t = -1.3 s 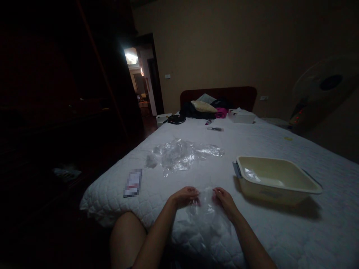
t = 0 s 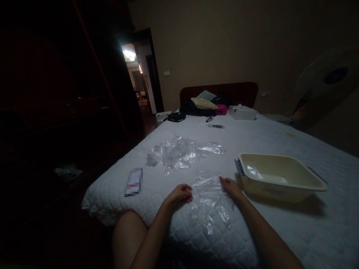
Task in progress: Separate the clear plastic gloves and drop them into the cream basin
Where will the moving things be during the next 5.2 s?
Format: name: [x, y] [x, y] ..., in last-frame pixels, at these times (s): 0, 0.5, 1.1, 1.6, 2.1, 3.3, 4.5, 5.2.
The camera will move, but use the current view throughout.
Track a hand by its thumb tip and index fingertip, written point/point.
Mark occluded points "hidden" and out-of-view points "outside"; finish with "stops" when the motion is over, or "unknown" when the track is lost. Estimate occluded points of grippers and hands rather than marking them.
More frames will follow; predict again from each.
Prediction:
clear plastic glove: [210, 203] [204, 200] [207, 200] [212, 199] [209, 200] [214, 195] [212, 196] [207, 195]
left hand: [193, 195]/[192, 190] [192, 183]/[192, 180] [199, 192]/[197, 179] [199, 193]/[197, 179] [199, 194]/[196, 179] [190, 195]/[194, 185] [191, 205]/[196, 201] [194, 199]/[196, 201]
right hand: [220, 178]/[221, 185] [212, 177]/[211, 170] [209, 188]/[212, 178] [219, 188]/[221, 178] [212, 182]/[212, 173] [201, 205]/[199, 204] [200, 217]/[196, 217] [206, 194]/[206, 192]

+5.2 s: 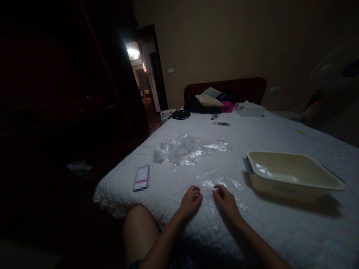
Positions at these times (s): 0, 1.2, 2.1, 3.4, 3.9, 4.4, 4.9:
left hand: [201, 195]/[203, 198] [205, 202]/[208, 200] [203, 203]/[207, 198] [204, 204]/[207, 201] [205, 204]/[209, 201] [205, 204]/[208, 201] [202, 202]/[207, 196]
right hand: [213, 190]/[213, 189] [210, 192]/[209, 192] [213, 219]/[208, 215] [213, 189]/[210, 183] [211, 189]/[206, 187] [211, 185]/[207, 183] [231, 213]/[224, 206]

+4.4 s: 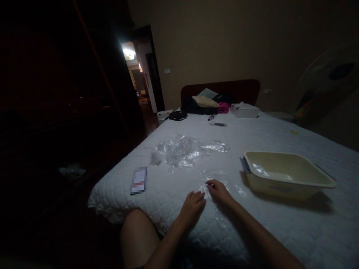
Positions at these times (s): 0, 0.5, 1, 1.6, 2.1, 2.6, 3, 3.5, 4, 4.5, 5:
clear plastic glove: [217, 191] [218, 192] [218, 189] [216, 185] [215, 184] [215, 185] [219, 188] [218, 188] [216, 185] stops
left hand: [204, 205]/[207, 202] [201, 203]/[206, 198] [209, 208]/[214, 201] [210, 208]/[213, 204] [210, 207]/[213, 202] [208, 208]/[213, 203] [211, 208]/[215, 204] [216, 209]/[220, 203] stops
right hand: [210, 185]/[206, 184] [230, 213]/[223, 206] [228, 212]/[221, 208] [219, 195]/[216, 194] [217, 193]/[214, 191] [222, 190]/[217, 187] [241, 203]/[236, 199] [235, 205]/[230, 200] [231, 203]/[226, 199] [226, 195]/[224, 193] [224, 196]/[220, 196]

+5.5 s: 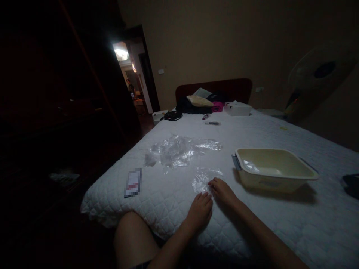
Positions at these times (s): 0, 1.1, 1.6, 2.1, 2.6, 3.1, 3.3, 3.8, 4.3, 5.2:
clear plastic glove: [206, 181] [211, 182] [210, 183] [211, 188] [209, 188] [209, 187] [207, 187] [207, 185] [206, 188] [208, 191]
left hand: [210, 209]/[214, 201] [210, 207]/[215, 202] [222, 206]/[222, 197] [215, 208]/[218, 206] [224, 208]/[223, 209] [220, 206]/[220, 209] [221, 207]/[223, 205] [218, 208]/[222, 202] [188, 188]/[188, 188] [192, 179]/[190, 185]
right hand: [211, 186]/[208, 186] [241, 193]/[237, 189] [238, 197]/[234, 195] [235, 203]/[230, 198] [234, 203]/[229, 201] [228, 197]/[228, 197] [226, 197]/[224, 197] [227, 194]/[227, 194] [222, 195]/[223, 201] [223, 180]/[225, 186]

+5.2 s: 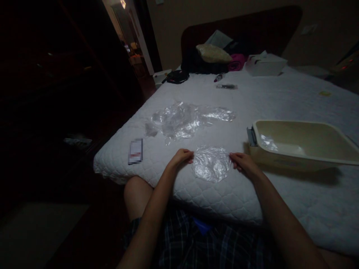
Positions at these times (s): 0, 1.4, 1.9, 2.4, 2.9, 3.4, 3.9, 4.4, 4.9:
left hand: [196, 152]/[193, 156] [199, 155]/[198, 153] [196, 155]/[198, 155] [195, 153]/[196, 148] [198, 166]/[201, 161] [197, 161]/[198, 157] [198, 158]/[196, 159] stops
right hand: [230, 154]/[231, 159] [227, 156]/[227, 155] [229, 157]/[226, 156] [228, 159]/[226, 151] [219, 173]/[217, 159] [235, 157]/[234, 157] [224, 159]/[227, 164] [222, 156]/[225, 160] [222, 157]/[224, 158]

